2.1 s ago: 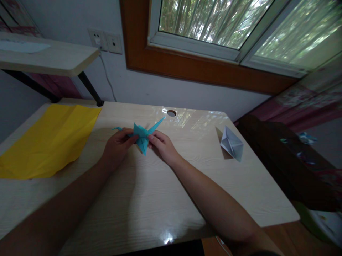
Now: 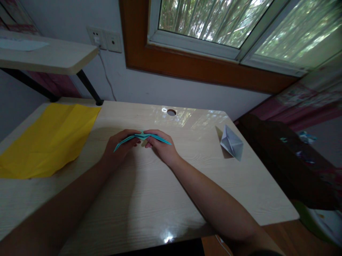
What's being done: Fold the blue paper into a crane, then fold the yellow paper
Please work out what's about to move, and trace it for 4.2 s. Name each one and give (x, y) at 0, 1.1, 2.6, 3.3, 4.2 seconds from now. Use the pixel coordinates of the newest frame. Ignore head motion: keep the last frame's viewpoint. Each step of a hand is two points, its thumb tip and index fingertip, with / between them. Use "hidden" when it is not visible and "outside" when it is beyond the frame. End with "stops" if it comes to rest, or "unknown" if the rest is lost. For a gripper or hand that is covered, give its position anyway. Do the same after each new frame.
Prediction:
left hand: (139, 138)/(140, 133) (142, 139)/(138, 131) (144, 141)/(140, 149) (144, 145)/(140, 152) (145, 150)/(145, 157)
right hand: (147, 138)/(144, 133) (145, 139)/(149, 133) (146, 139)/(149, 135) (144, 140)/(150, 154) (143, 146)/(153, 157)

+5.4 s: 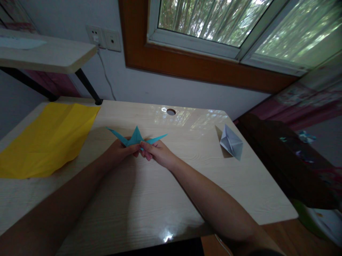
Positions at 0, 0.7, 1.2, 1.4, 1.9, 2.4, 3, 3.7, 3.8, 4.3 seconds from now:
blue paper crane: (137, 139) (134, 139) (133, 138) (132, 136) (134, 135) (138, 130) stops
left hand: (142, 145)/(141, 152) (138, 145)/(135, 149) (138, 145)/(135, 148) (137, 142)/(135, 145) (139, 140)/(138, 146) (139, 135)/(139, 141) (138, 137)/(137, 142) (132, 129)/(136, 130) (134, 131)/(135, 126) (135, 134)/(130, 128)
right hand: (141, 142)/(142, 156) (151, 133)/(150, 145) (164, 126)/(161, 136) (161, 126)/(155, 136) (142, 141)/(144, 142) (146, 137)/(148, 141) (148, 134)/(147, 139) (148, 134)/(146, 136) stops

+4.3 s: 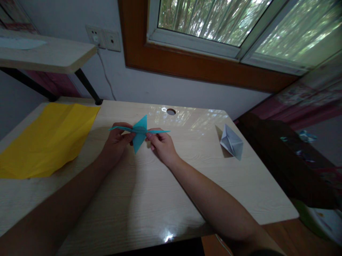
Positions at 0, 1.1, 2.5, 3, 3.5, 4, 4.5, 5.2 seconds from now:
left hand: (135, 134)/(130, 128) (140, 137)/(138, 133) (138, 137)/(137, 139) (138, 137)/(137, 135) stops

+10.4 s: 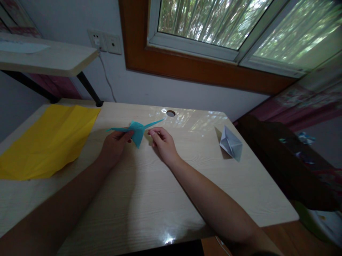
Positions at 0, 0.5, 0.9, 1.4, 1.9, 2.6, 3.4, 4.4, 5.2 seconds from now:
left hand: (133, 132)/(131, 140) (137, 141)/(139, 130) (129, 131)/(135, 129) (133, 136)/(137, 131) (141, 141)/(143, 131) (135, 136)/(139, 136) (140, 138)/(139, 137) (134, 132)/(132, 128) (137, 134)/(137, 133)
right hand: (151, 132)/(149, 132) (150, 133)/(150, 135) (149, 134)/(150, 135) (150, 133)/(150, 135) (149, 135)/(149, 133) (147, 135)/(149, 131) (145, 138)/(147, 139) (156, 130)/(154, 131) (147, 140)/(143, 135)

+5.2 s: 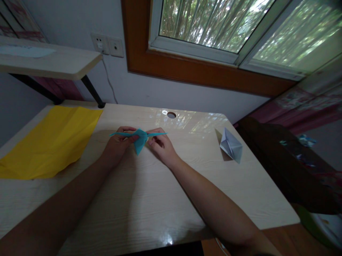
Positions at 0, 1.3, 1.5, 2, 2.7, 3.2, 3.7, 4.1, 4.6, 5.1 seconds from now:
left hand: (139, 135)/(138, 134) (128, 129)/(126, 127) (127, 128)/(125, 124) (120, 125)/(126, 127) (129, 130)/(128, 129) (129, 130)/(127, 132) (129, 129)/(127, 130) (128, 130)/(126, 132) stops
right hand: (148, 141)/(144, 136) (149, 137)/(150, 139) (149, 137)/(151, 140) (149, 137)/(152, 141) stops

